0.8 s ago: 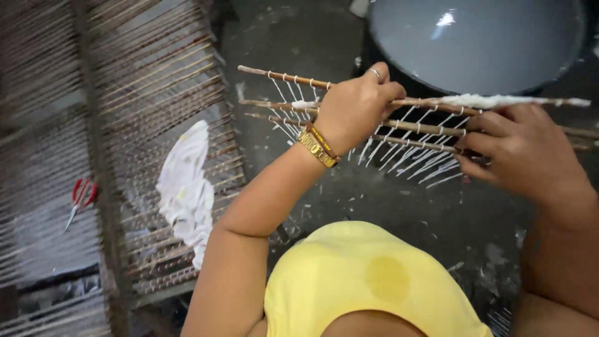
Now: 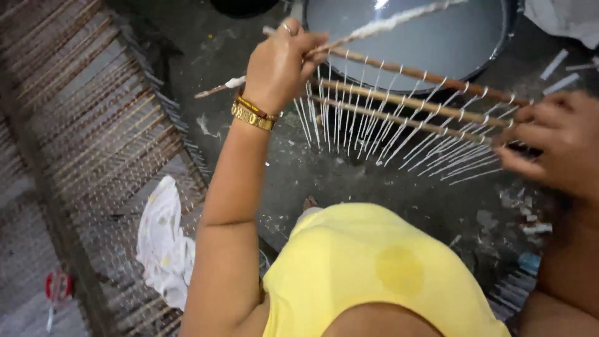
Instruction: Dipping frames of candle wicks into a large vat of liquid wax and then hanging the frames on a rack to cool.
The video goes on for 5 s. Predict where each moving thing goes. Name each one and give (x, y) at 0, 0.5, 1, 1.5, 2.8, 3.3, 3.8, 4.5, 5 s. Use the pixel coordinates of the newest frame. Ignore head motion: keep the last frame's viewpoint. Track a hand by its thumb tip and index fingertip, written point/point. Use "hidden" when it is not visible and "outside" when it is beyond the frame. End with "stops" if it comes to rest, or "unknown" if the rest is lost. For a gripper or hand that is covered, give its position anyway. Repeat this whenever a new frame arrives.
bunch of wooden rods with hanging wicks: (412, 105) (412, 18) (417, 4) outside outside hidden hidden (396, 25) (407, 3)
wax-coated wooden stick: (344, 39) (249, 13) (282, 98) (306, 154) (288, 175) (290, 163) (298, 167) (308, 183) (293, 184)
left hand: (320, 55)/(322, 38) (242, 49)/(243, 48) (276, 122)/(279, 117) (306, 170)/(304, 178) (293, 189)/(291, 198) (295, 178)/(290, 179) (298, 180)/(296, 185) (308, 198)/(305, 203) (294, 201)/(293, 202)
right hand: (495, 148)/(502, 140) (525, 50)/(543, 38) unknown

